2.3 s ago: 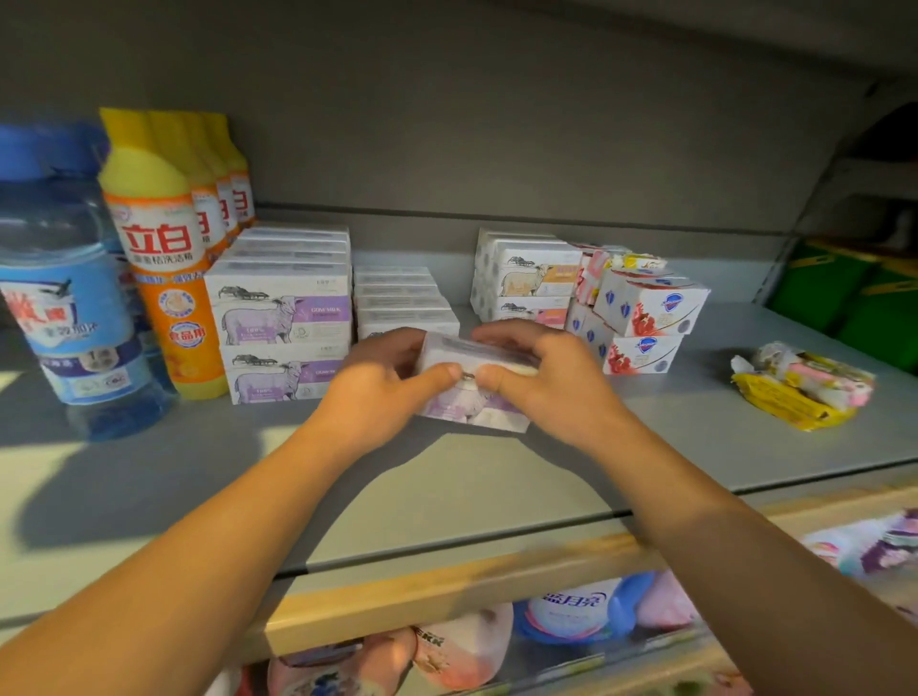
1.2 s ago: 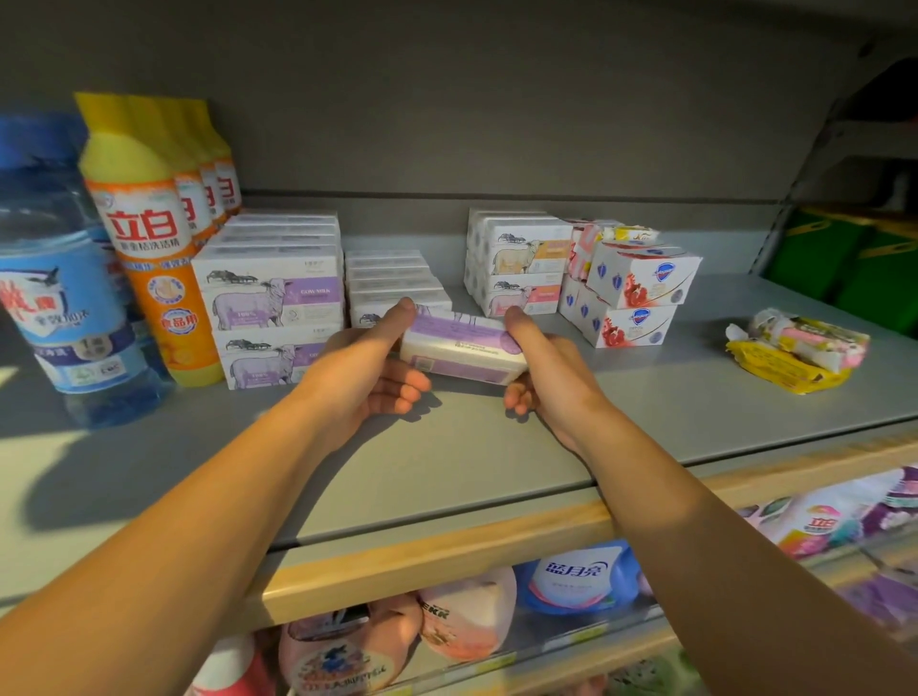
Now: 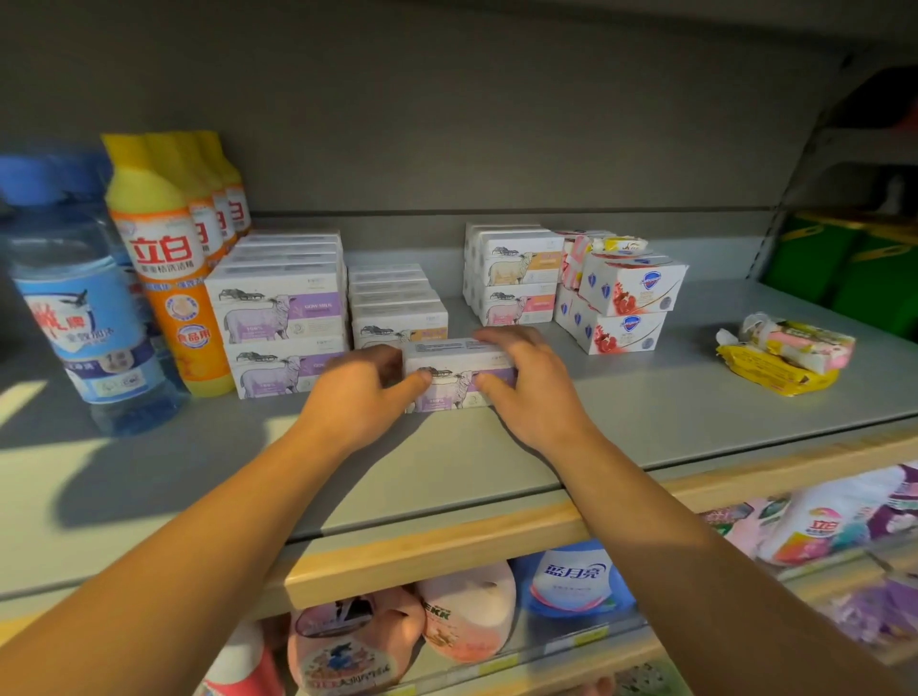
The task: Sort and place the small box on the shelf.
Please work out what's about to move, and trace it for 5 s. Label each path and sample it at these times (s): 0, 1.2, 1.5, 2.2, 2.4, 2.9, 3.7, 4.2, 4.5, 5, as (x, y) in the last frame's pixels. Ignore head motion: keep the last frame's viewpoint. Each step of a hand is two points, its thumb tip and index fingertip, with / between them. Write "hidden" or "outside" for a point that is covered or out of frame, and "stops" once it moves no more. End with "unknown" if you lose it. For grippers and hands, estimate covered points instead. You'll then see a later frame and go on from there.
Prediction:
white and purple soap box: (458, 376) (369, 355) (374, 353) (385, 331) stops
white and orange soap box: (524, 258) (524, 258) (524, 258) (511, 261) (509, 260) (470, 286) (415, 362) (418, 362) (421, 372) (428, 362)
left hand: (427, 373)/(410, 378) (387, 418)/(384, 399) (385, 421)/(382, 401) (436, 400)/(423, 395) (434, 398)/(415, 398) (399, 339)/(389, 329) (390, 334)/(399, 353) (366, 313)/(399, 368) (383, 316)/(398, 352) (418, 383)/(415, 313)
right hand: (480, 377)/(475, 331) (416, 350)/(406, 314) (416, 352)/(409, 313) (507, 285)/(511, 225) (508, 277)/(509, 225) (471, 290)/(468, 241) (451, 390)/(465, 315) (476, 333)/(452, 369) (465, 373)/(467, 337) (458, 390)/(468, 337)

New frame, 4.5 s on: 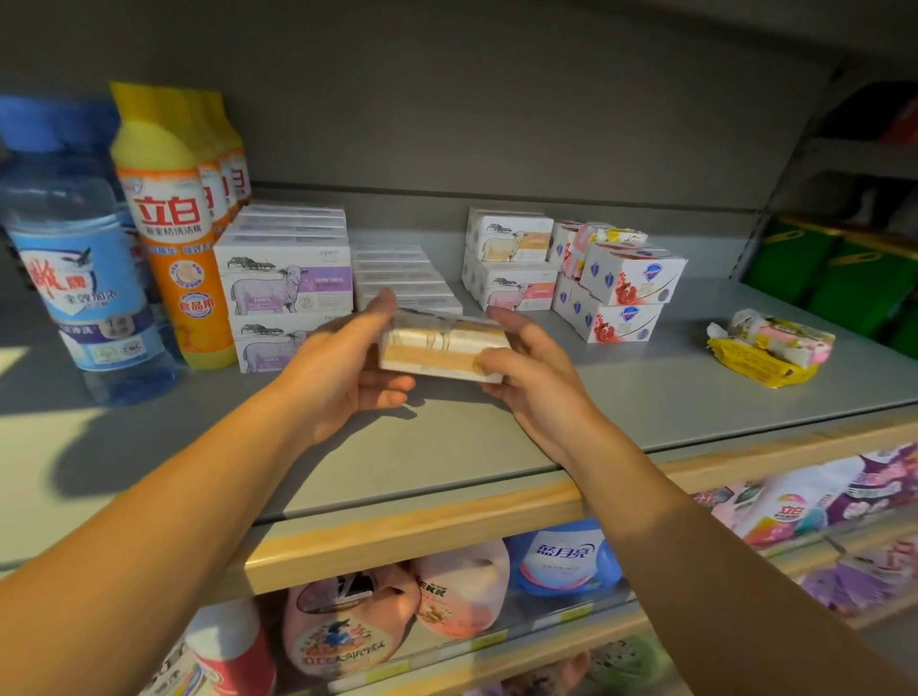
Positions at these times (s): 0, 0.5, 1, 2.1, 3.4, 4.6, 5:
white and orange soap box: (443, 347) (454, 337) (473, 324) (383, 229) stops
white and pink soap box: (518, 288) (518, 288) (518, 288) hidden (508, 288) (425, 362) (414, 359)
left hand: (403, 292)/(410, 330) (434, 361)/(438, 288) (421, 338)/(419, 297) (419, 401)/(425, 374) (400, 359)/(406, 358) (377, 342)/(383, 354) (365, 312)/(384, 351)
right hand: (480, 352)/(480, 318) (469, 370)/(480, 318) (488, 341)/(500, 287) (403, 236)/(399, 200) (507, 303)/(508, 260) (439, 350)/(452, 298) (445, 350)/(452, 328)

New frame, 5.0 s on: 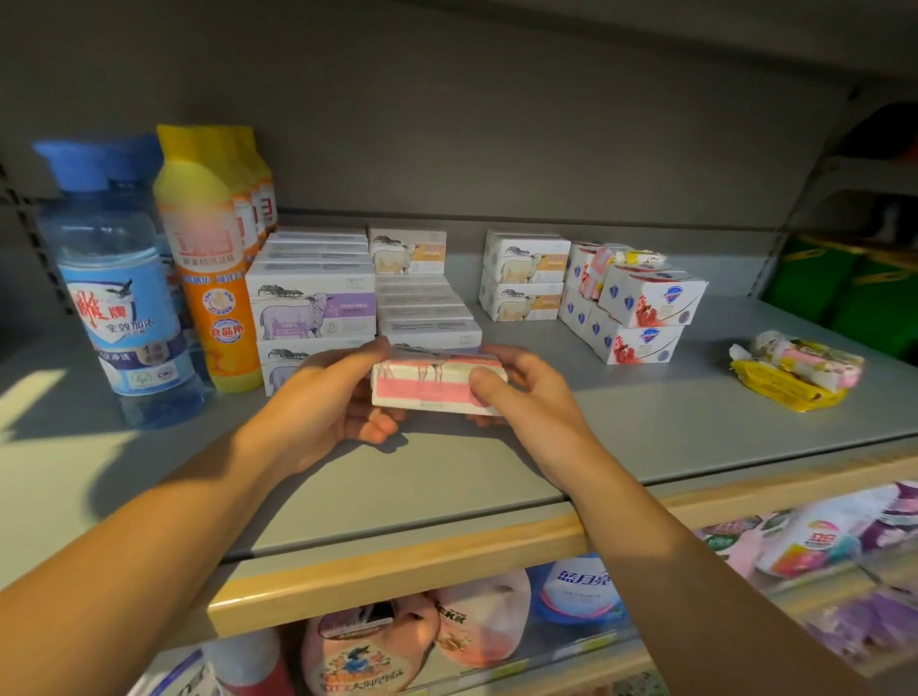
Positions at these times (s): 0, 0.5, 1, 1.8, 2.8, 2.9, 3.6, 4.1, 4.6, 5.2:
white and pink soap box: (436, 383) (442, 380) (453, 377) (425, 253) (405, 257) stops
white and orange soap box: (532, 260) (532, 260) (532, 260) (532, 260) (523, 256) (523, 257) (525, 248) (436, 354) (428, 370) (450, 374)
left hand: (389, 339)/(407, 376) (382, 330)/(406, 368) (411, 380)/(414, 334) (442, 437)/(444, 403) (443, 422)/(439, 402) (442, 408)/(435, 401) (408, 378)/(414, 371) (413, 362)/(420, 340) (392, 351)/(404, 362) (388, 341)/(420, 380)
right hand: (468, 375)/(474, 353) (486, 347)/(463, 383) (466, 400)/(469, 331) (446, 269)/(442, 226) (484, 253)/(495, 221) (504, 258)/(520, 218) (522, 256)/(520, 217) (434, 365)/(423, 309) (461, 404)/(476, 335) (514, 344)/(474, 380)

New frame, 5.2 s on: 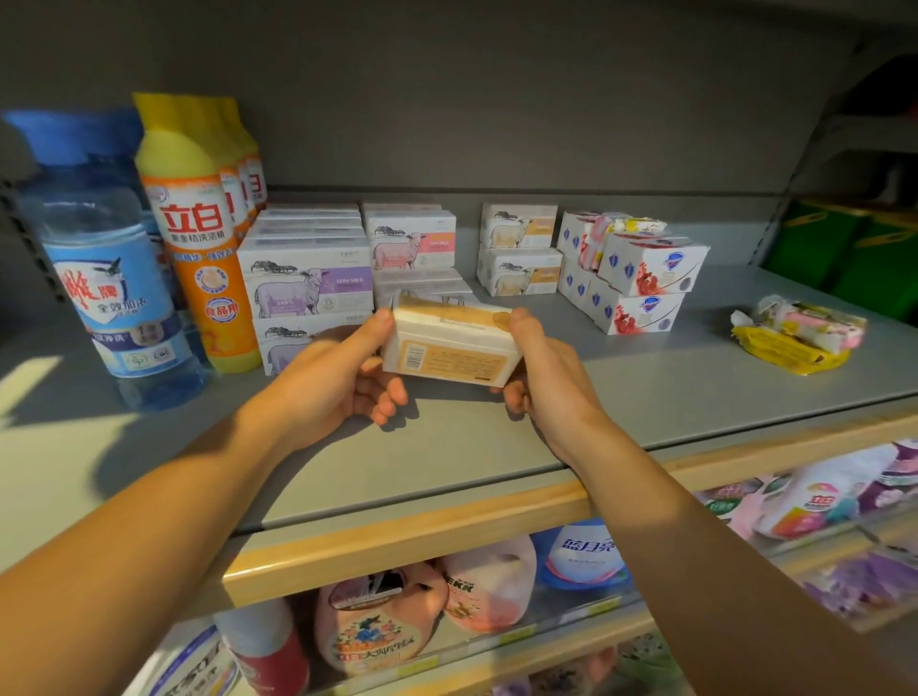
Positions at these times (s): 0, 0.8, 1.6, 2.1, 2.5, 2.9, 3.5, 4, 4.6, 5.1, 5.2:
white and orange soap box: (450, 343) (461, 345) (455, 240) (416, 249) stops
white and orange soap box: (524, 273) (524, 273) (524, 273) (524, 273) (524, 273) (507, 267) (509, 269) (490, 349) (432, 351) (456, 350) (457, 349)
left hand: (386, 313)/(420, 353) (431, 368)/(433, 285) (444, 397)/(452, 384) (449, 407)/(455, 374) (448, 406)/(453, 374) (422, 364)/(427, 353) (413, 359)/(421, 352) (418, 336)/(422, 318) (397, 327)/(411, 344) (406, 331)/(420, 337) (408, 334)/(420, 339)
right hand: (514, 312)/(475, 351) (474, 377)/(482, 310) (469, 251)/(472, 202) (427, 244)/(423, 210) (424, 245)/(422, 208) (512, 287)/(524, 242) (521, 290)/(516, 258) (489, 333)/(473, 299) (456, 379)/(471, 313) (498, 305)/(460, 340) (498, 306)/(461, 339)

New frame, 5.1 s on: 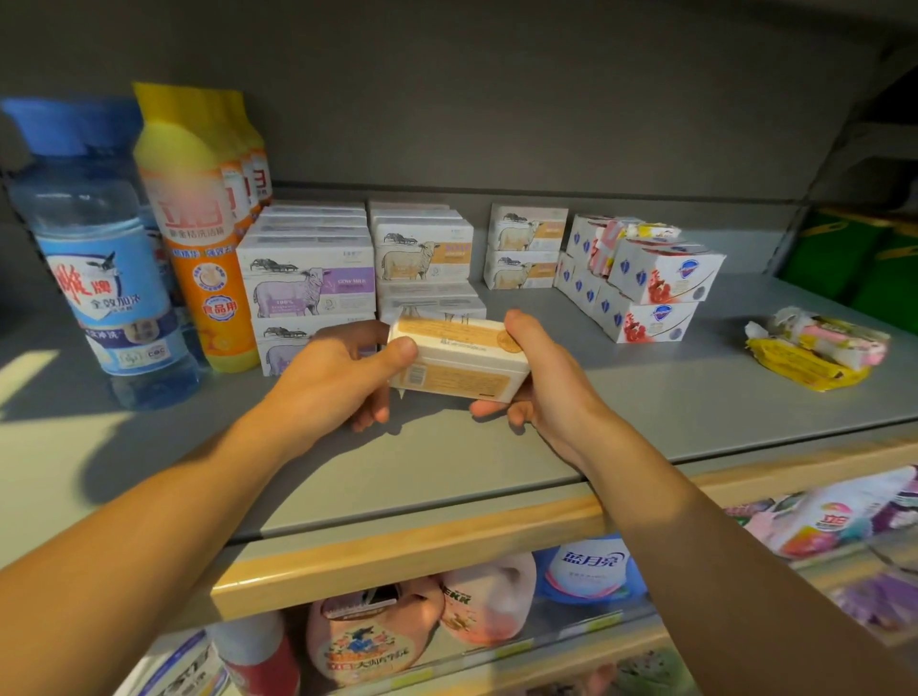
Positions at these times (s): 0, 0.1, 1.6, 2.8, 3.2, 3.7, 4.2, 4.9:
white and orange soap box: (458, 360) (458, 359) (490, 324) (411, 251) (408, 248) (405, 243) stops
left hand: (407, 336)/(422, 342) (410, 339)/(422, 344) (416, 363)/(413, 329) (434, 408)/(433, 377) (433, 408)/(432, 377) (432, 408)/(432, 376) (391, 361)/(403, 360) (398, 367)/(406, 358)
right hand: (504, 311)/(464, 346) (504, 312)/(464, 345) (502, 344)/(512, 289) (434, 281)/(433, 229) (437, 268)/(436, 222) (426, 263)/(433, 214) (509, 255)/(528, 211) (520, 234)/(527, 203)

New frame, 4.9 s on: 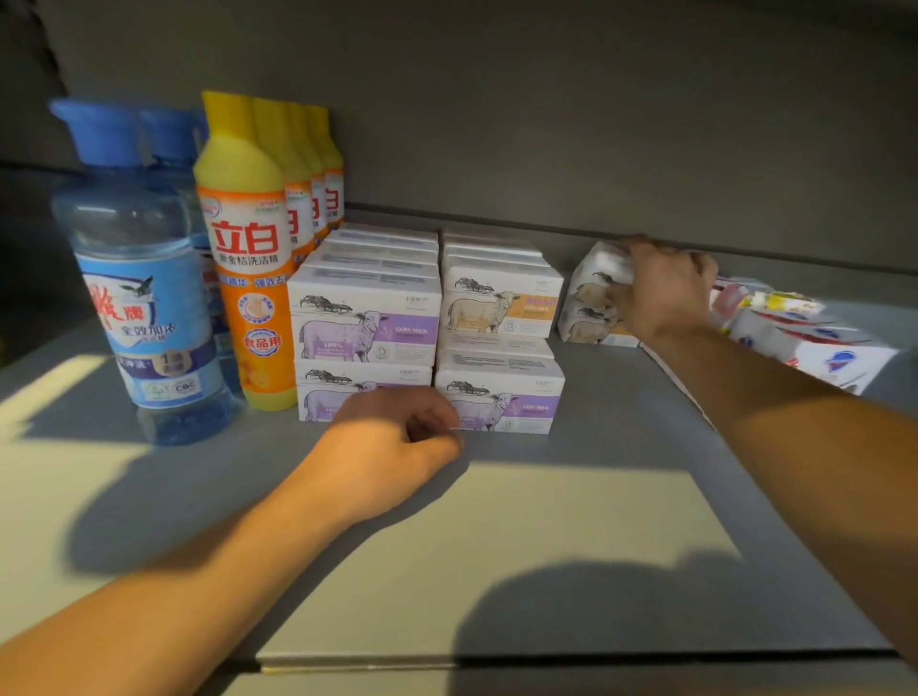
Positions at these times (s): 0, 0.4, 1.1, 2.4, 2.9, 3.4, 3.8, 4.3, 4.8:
white and orange soap box: (610, 277) (591, 338) (482, 419) (530, 435) (514, 468) (560, 325) (498, 321) (510, 319) (510, 319)
left hand: (449, 438)/(460, 429) (457, 417)/(466, 397) (433, 372)/(448, 388) (468, 417)/(485, 374) (477, 453)/(486, 395) (500, 520)/(499, 465) (499, 514)/(503, 458) (494, 493)/(488, 450) (462, 447)/(466, 432)
right hand: (612, 286)/(625, 250) (587, 328)/(591, 277) (514, 496)/(555, 383) (604, 415)/(572, 398) (521, 474)/(541, 402) (567, 335)/(582, 279) (507, 321)/(510, 272) (605, 324)/(624, 295) (588, 334)/(595, 294)

